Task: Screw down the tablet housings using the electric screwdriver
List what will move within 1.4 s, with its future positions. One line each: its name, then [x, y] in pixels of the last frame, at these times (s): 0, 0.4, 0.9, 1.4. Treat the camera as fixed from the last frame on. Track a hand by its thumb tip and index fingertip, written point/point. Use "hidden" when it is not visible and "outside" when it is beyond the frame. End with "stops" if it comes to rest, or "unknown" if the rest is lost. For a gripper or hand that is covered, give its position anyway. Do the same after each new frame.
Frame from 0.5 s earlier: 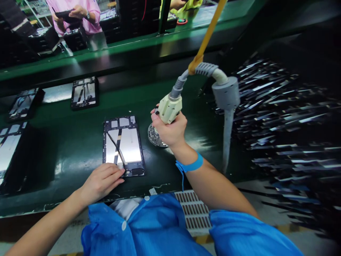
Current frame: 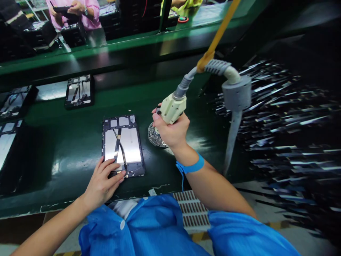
black tablet housing with silver panel: [123, 146] [125, 129] stops
left hand: [117, 178]/[125, 174] [124, 156]/[129, 153] stops

